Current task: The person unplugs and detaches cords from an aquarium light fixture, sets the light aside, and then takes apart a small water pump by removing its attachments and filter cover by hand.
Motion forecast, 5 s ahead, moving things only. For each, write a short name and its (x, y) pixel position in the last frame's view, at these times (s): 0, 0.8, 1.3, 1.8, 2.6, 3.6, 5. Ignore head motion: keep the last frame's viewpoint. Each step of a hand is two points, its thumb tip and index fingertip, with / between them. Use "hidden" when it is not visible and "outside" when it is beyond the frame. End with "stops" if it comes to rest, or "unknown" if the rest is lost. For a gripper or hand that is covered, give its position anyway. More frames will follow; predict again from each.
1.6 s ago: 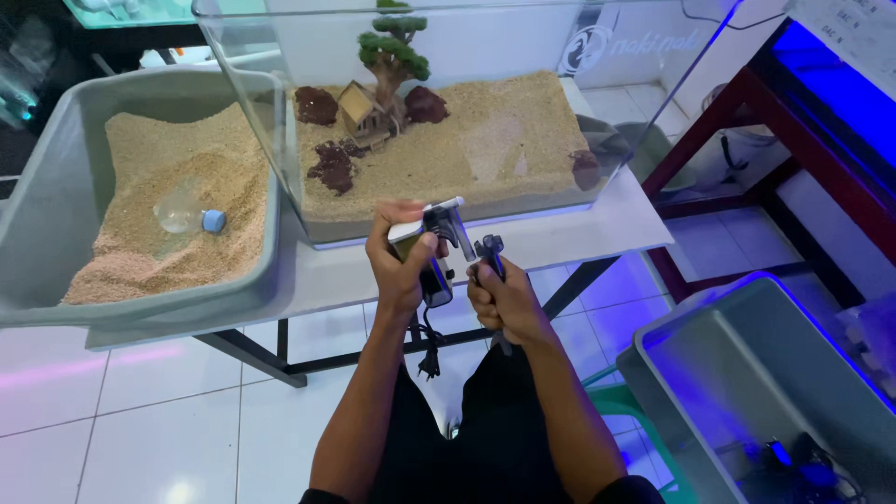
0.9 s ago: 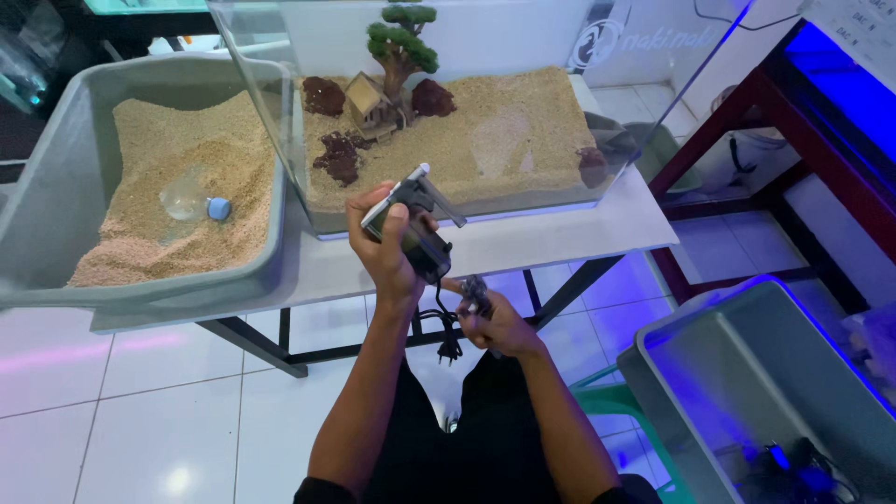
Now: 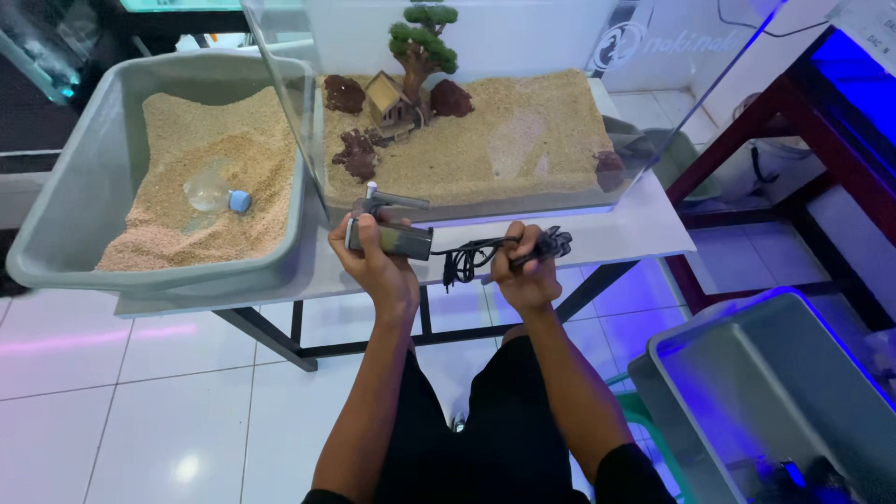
hang-on aquarium filter pump with white lid and black cord: (391, 237) (410, 242) stops
small round black skimmer cap: (556, 242) (504, 215) (512, 225) (504, 234) (531, 224) (510, 231) (554, 231)
short gray plastic tube: hidden hidden hidden hidden (540, 244) (501, 255) (504, 275)
gray plastic tube connector with side branch: hidden hidden hidden hidden hidden (483, 251) (482, 271)
long dark plastic intake tube: (518, 262) hidden hidden hidden hidden (472, 282) (467, 295)
left hand: (362, 214)/(351, 217) (393, 229)/(372, 237) (415, 239)/(377, 238) (422, 260)/(376, 213) (421, 256)/(380, 218) (499, 268)/(503, 262) (498, 286)/(498, 283)
right hand: (531, 261)/(524, 254) (493, 237)/(506, 232) (500, 239)/(513, 230) (499, 255)/(510, 244) (514, 249)/(516, 239) (503, 254)/(490, 245) (548, 244)/(553, 216)

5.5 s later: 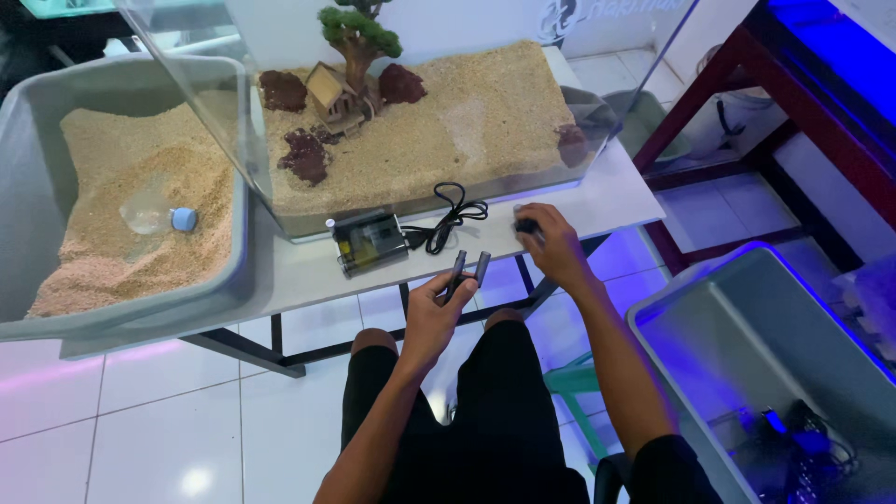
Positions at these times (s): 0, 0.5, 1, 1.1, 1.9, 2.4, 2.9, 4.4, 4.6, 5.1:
short gray plastic tube: (482, 266) (478, 263) (480, 256) (482, 258) (473, 264) (476, 262) (480, 259) (492, 234) (495, 225) (491, 225)
gray plastic tube connector with side branch: (459, 265) (454, 262) (458, 257) (460, 258) (447, 260) (450, 260) (455, 256) (448, 249) (450, 246) (470, 263)
long dark plastic intake tube: (447, 291) (445, 289) (451, 302) (451, 304) (448, 328) (446, 343) (447, 345) (454, 316) (449, 312) (443, 319)
left hand: (475, 280)/(475, 275) (472, 274)/(472, 273) (456, 279)/(472, 278) (454, 278)/(473, 279) (452, 268)/(465, 287) (456, 267)/(462, 287) (460, 265)/(467, 285) (456, 253)/(471, 270) (449, 253)/(471, 261) (460, 283)/(475, 293)
right hand: (521, 235)/(517, 214) (517, 233)/(527, 197) (524, 227)/(531, 201) (508, 243)/(509, 219) (462, 272)/(466, 288) (466, 268)/(466, 288) (470, 270)/(467, 289) (487, 247)/(498, 237) (491, 245)/(497, 232) (486, 270)/(470, 248)

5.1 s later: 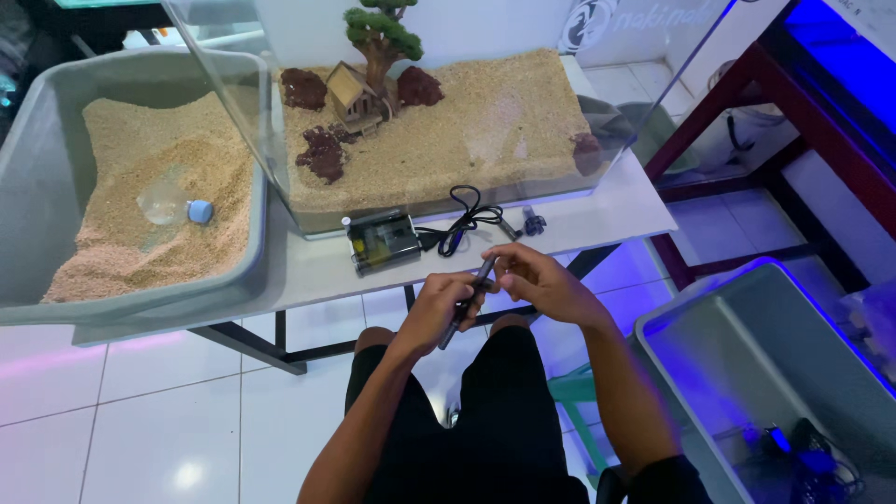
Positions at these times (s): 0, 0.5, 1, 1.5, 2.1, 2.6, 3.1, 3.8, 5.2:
gray plastic tube connector with side branch: (486, 267) (491, 251) (490, 241) (518, 240) (518, 246) (502, 248) (498, 235) stops
long dark plastic intake tube: (456, 322) (478, 305) (488, 293) (478, 305) (468, 279) (468, 281) (473, 277) (484, 273) (510, 258)
left hand: (476, 286)/(490, 297) (486, 271)/(496, 297) (478, 264)/(493, 291) (480, 292)/(498, 255) (470, 273)/(470, 248) (465, 275)/(472, 255) (469, 279)/(472, 251) (484, 279)/(505, 282) (474, 263)/(481, 248)
right hand: (501, 275)/(486, 252) (489, 253)/(468, 262) (487, 244)/(469, 262) (517, 244)/(510, 234) (533, 248)/(523, 239) (511, 255)/(512, 248) (507, 252)/(504, 243) (494, 254)/(472, 270) (510, 265)/(523, 258)

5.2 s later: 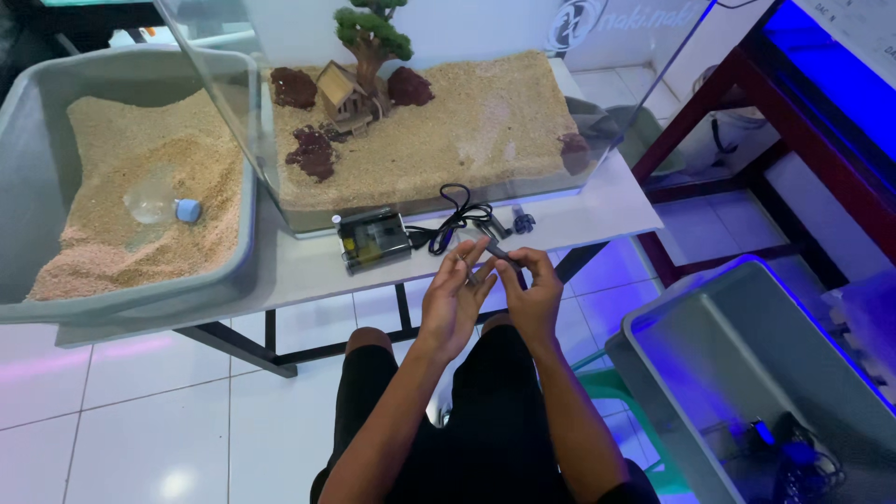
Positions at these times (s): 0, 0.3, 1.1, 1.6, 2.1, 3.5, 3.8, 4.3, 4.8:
small round black skimmer cap: (524, 221) (524, 221) (524, 221) (510, 218) (511, 216) (495, 260) (530, 265) (635, 301) (749, 381)
short gray plastic tube: (498, 227) (498, 227) (498, 227) (493, 228) (493, 225) (498, 270) hidden hidden hidden
gray plastic tube connector with side branch: (487, 231) (487, 231) (487, 231) (482, 228) (480, 233) (488, 264) hidden hidden hidden
long dark plastic intake tube: (498, 255) (477, 262) (468, 247) (463, 232) (461, 244) (486, 262) hidden hidden hidden
left hand: (463, 260)/(470, 245) (470, 261)/(478, 243) (477, 246)/(477, 229) (480, 229)/(483, 218) (470, 244)/(472, 233) (469, 234)/(490, 220) (515, 233)/(519, 215) (631, 262)/(658, 262) (763, 340)/(795, 358)
right hand: (498, 262)/(512, 254) (476, 274)/(486, 267) (540, 218)/(539, 198) (482, 237)/(486, 216) (487, 232)/(487, 216) (491, 255)/(495, 240) (521, 270)/(526, 256) (625, 305)/(635, 293) (742, 384)/(756, 377)

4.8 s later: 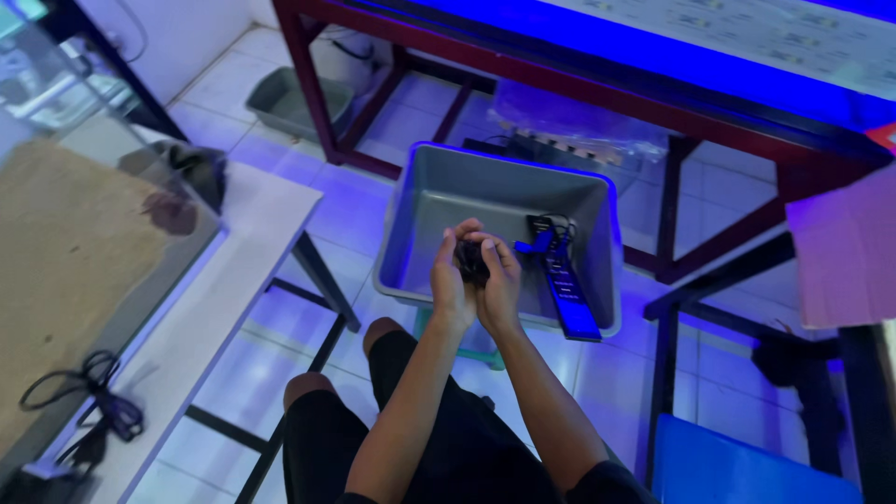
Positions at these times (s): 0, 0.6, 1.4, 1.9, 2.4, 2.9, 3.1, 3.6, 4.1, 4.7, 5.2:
small round black skimmer cap: (472, 259) (504, 235) (506, 265) (507, 250) (504, 252) stops
left hand: (448, 231)/(474, 222) (486, 212)/(504, 211) (487, 238)/(498, 253) (483, 229)/(496, 235) (470, 218)/(484, 208) (336, 247)/(359, 219) (255, 289)/(280, 253) (63, 448)/(96, 392) outside outside outside
right hand: (476, 258)/(480, 243) (512, 215)/(517, 204) (527, 223)/(531, 215) (529, 222)/(533, 214) (530, 242)/(519, 222) (447, 246)/(417, 205) (376, 261)/(338, 224) (202, 356)/(144, 336) (81, 477)/(4, 470) (117, 414)/(129, 350) (93, 450)/(89, 391)

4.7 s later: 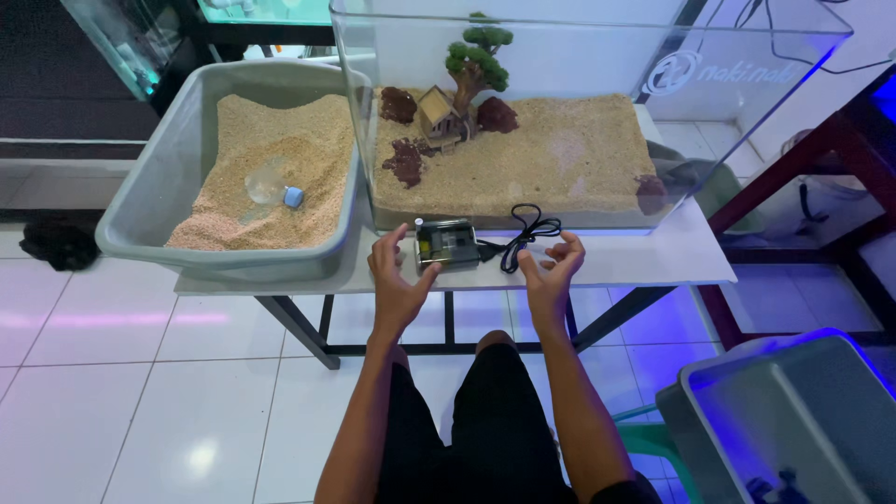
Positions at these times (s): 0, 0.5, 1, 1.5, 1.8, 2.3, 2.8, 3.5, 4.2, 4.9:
hang-on aquarium filter pump with white lid and black cord: (447, 245) (450, 245) (456, 257) (454, 278) (457, 260) (474, 250) (488, 253) (548, 261) (713, 335) outside
left hand: (439, 266)/(405, 226) (446, 276)/(415, 218) (454, 286)/(433, 230) (448, 301)/(458, 231) (445, 268)/(438, 211) (455, 247)/(450, 210) (469, 253)/(459, 216) (530, 259)/(525, 229) (698, 322)/(700, 293) (879, 483)/(877, 454)
right hand: (522, 252)/(564, 233) (488, 253)/(513, 227) (513, 228)/(505, 227) (489, 257)/(473, 237) (479, 258)/(470, 245) (463, 277)/(493, 232) (472, 271)/(496, 238) (533, 277)/(556, 249) (691, 345)/(732, 327) outside

